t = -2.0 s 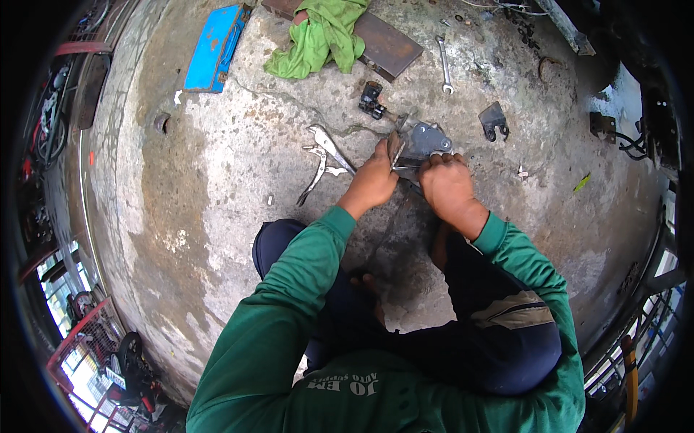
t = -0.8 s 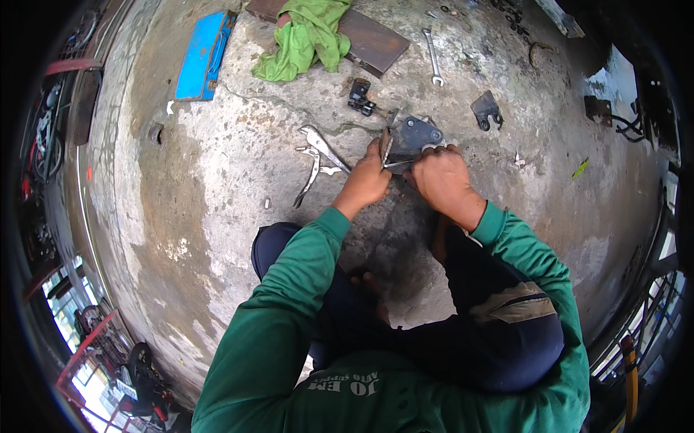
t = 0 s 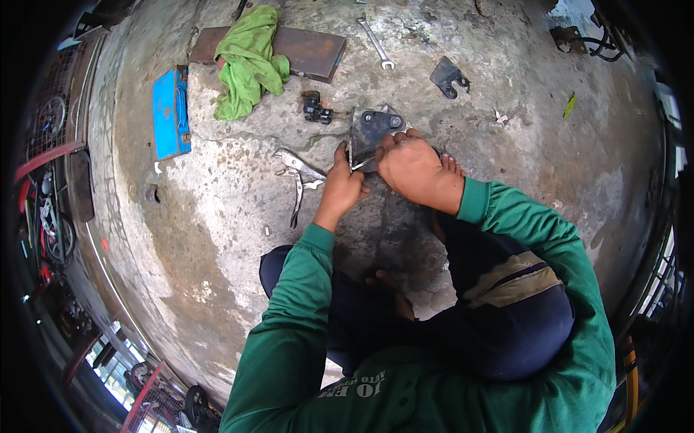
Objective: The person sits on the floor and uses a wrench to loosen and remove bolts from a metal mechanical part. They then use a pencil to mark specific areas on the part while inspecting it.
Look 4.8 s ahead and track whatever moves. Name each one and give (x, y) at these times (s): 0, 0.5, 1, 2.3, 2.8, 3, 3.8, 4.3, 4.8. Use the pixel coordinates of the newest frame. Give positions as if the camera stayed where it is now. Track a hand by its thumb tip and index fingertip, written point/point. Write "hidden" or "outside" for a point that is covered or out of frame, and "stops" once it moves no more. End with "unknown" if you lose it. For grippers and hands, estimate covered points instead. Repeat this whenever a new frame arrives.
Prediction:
left hand: (356, 175)/(342, 145) (358, 173)/(344, 143) (357, 175)/(343, 143) (354, 177)/(340, 146) (354, 176)/(340, 145) (354, 176)/(340, 145) (355, 175)/(342, 145) (354, 175)/(341, 145) (341, 171)/(324, 139)
right hand: (389, 166)/(394, 157) (393, 165)/(395, 156) (394, 164)/(397, 157) (389, 170)/(390, 160) (393, 166)/(394, 157) (390, 169)/(391, 160) (391, 167)/(391, 156) (393, 164)/(395, 155) (378, 147)/(386, 133)

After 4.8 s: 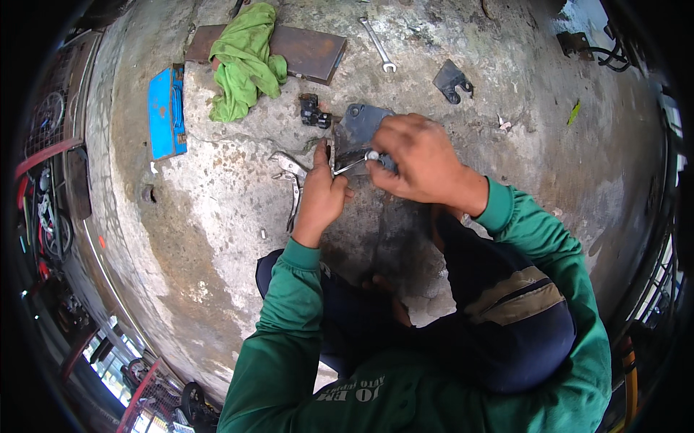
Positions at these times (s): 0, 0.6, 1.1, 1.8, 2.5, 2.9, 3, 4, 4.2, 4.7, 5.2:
welded metal bracket with rusty base: (356, 141) (361, 131) (421, 130) (403, 176) (392, 162) (407, 123) (410, 114) (401, 117) (403, 128) (406, 126) (400, 127)
left hand: (338, 178)/(321, 144) (348, 153)/(336, 123) (403, 167)/(385, 96) (383, 131)/(370, 96) (343, 103)/(350, 102) (339, 114)/(340, 108) (335, 128)/(331, 124) (362, 142)/(352, 96) (336, 127)/(367, 117) (331, 121)/(393, 129) (343, 126)/(392, 142)
right hand: (376, 158)/(385, 143) (410, 44)/(401, 53) (446, 120)/(457, 133) (419, 199)/(409, 165) (431, 186)/(418, 157) (456, 146)/(445, 139) (457, 142)/(450, 142) (451, 124)/(443, 119) (463, 139)/(445, 102) (445, 80)/(438, 65) (458, 54)/(446, 69)

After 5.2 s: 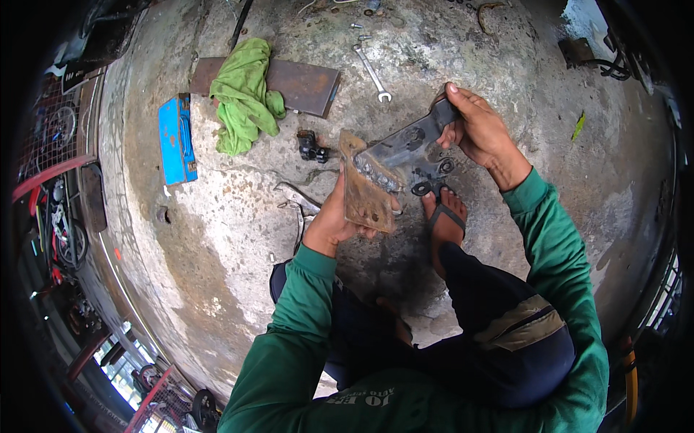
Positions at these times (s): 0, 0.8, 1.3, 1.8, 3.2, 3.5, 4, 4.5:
welded metal bracket with rusty base: (393, 165) (362, 138) (383, 105) (414, 101) (427, 138) (420, 137) (428, 144) (383, 149)
small gray notched metal plate: (449, 104) (451, 106) (471, 115) (513, 135) (447, 167) (448, 168) (450, 183) (421, 197)
left hand: (338, 165)/(386, 177) (302, 147)/(326, 119) (317, 130)/(345, 99) (359, 124)/(391, 90) (387, 139)/(403, 119) (384, 144)/(395, 119) (375, 158)/(396, 123) (326, 188)/(350, 132)
right hand: (449, 84)/(438, 101) (459, 112)/(470, 100) (473, 122)/(480, 119) (538, 137)/(523, 135) (467, 166)/(461, 166) (465, 171)/(460, 169) (467, 187)/(455, 186) (439, 205)/(428, 191)

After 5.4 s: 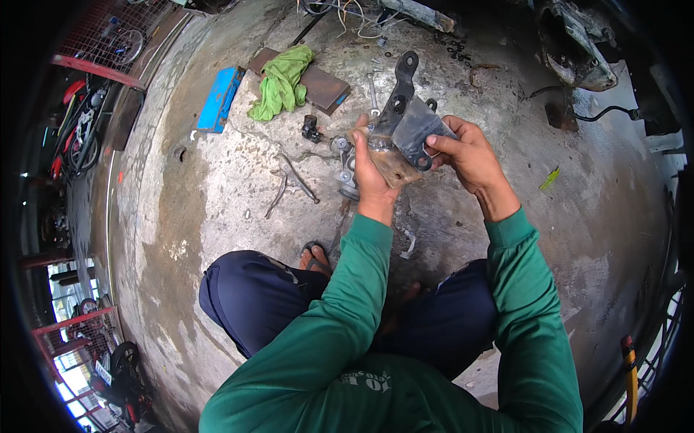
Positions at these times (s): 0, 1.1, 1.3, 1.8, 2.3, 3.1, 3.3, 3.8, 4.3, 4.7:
welded metal bracket with rusty base: (389, 128) (424, 139) (423, 141) (422, 141) (431, 142) (433, 140) stops
small gray notched metal plate: (421, 132) (462, 148) (459, 148) (450, 143) (446, 161) (449, 164) (447, 165) (440, 155) stops
left hand: (351, 131)/(369, 114) (384, 129)/(404, 118) (383, 131)/(406, 122) (388, 133)/(410, 123) (398, 135)/(424, 125) (392, 135)/(416, 121) stops
right hand: (427, 137)/(425, 133) (460, 159)/(464, 151) (456, 156)/(462, 155) (458, 152)/(456, 155) (460, 146)/(459, 158) (458, 150)/(455, 157) (454, 153)/(452, 158) (450, 159)/(450, 155) (455, 160)/(453, 157) (458, 156)/(454, 155)

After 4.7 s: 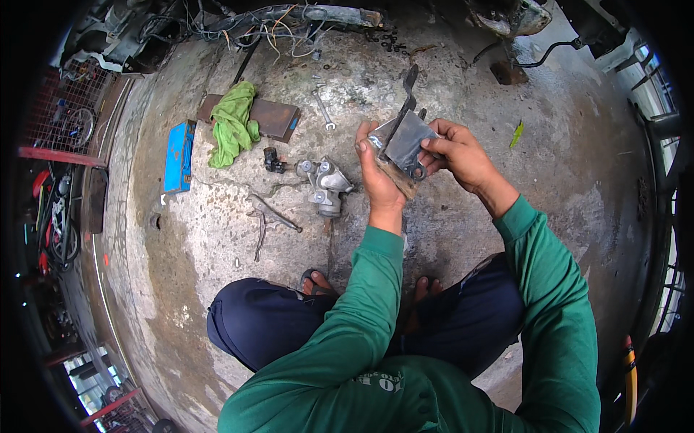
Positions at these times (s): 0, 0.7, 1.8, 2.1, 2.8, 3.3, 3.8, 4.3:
welded metal bracket with rusty base: (388, 130) (389, 122) (396, 139) (396, 136) (406, 117) stops
small gray notched metal plate: (409, 143) (402, 145) (369, 152) (367, 147) (403, 145) (405, 147) stops
left hand: (353, 143)/(369, 123) (386, 149)/(368, 118) (365, 148)/(386, 128) (362, 147)/(384, 127) (383, 142)/(376, 119) (382, 146)/(387, 122) (382, 147)/(381, 123) (383, 147)/(381, 122)
right hand: (422, 140)/(417, 141) (414, 146)/(411, 145) (441, 119)/(443, 108) (439, 115)/(444, 104) (414, 150)/(415, 152) stops

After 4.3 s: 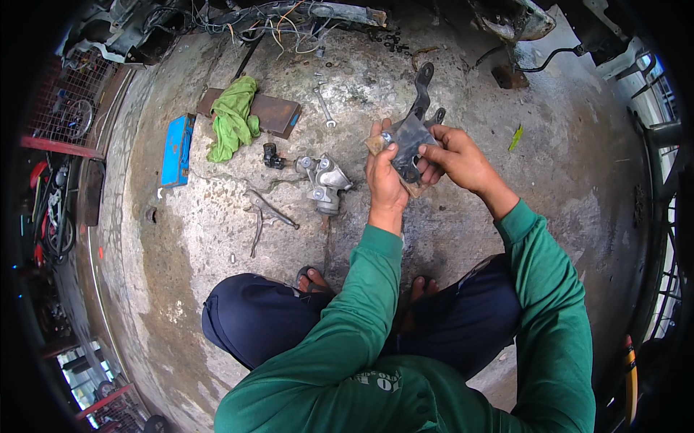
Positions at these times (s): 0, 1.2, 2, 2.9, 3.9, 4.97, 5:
welded metal bracket with rusty base: (412, 115) (398, 139) (374, 129) (382, 123) (392, 132) (381, 133) (382, 134)
small gray notched metal plate: (411, 145) (370, 149) (349, 145) (358, 137) (369, 135) (372, 145) (373, 146)
yellow pencil: (631, 379) (631, 379) hidden (541, 92) (479, 110) (476, 127) (478, 128)
left hand: (385, 145)/(383, 121) (365, 153)/(384, 130) (348, 145)/(367, 118) (353, 135)/(373, 113) (352, 137)/(374, 125) (350, 143)/(348, 126) (351, 144)/(348, 126)
right hand: (421, 149)/(419, 149) (469, 100)/(459, 99) (604, 366)/(594, 380) (607, 143)/(584, 104) (482, 123)/(471, 97) (463, 130)/(463, 120) (464, 129)/(464, 121)

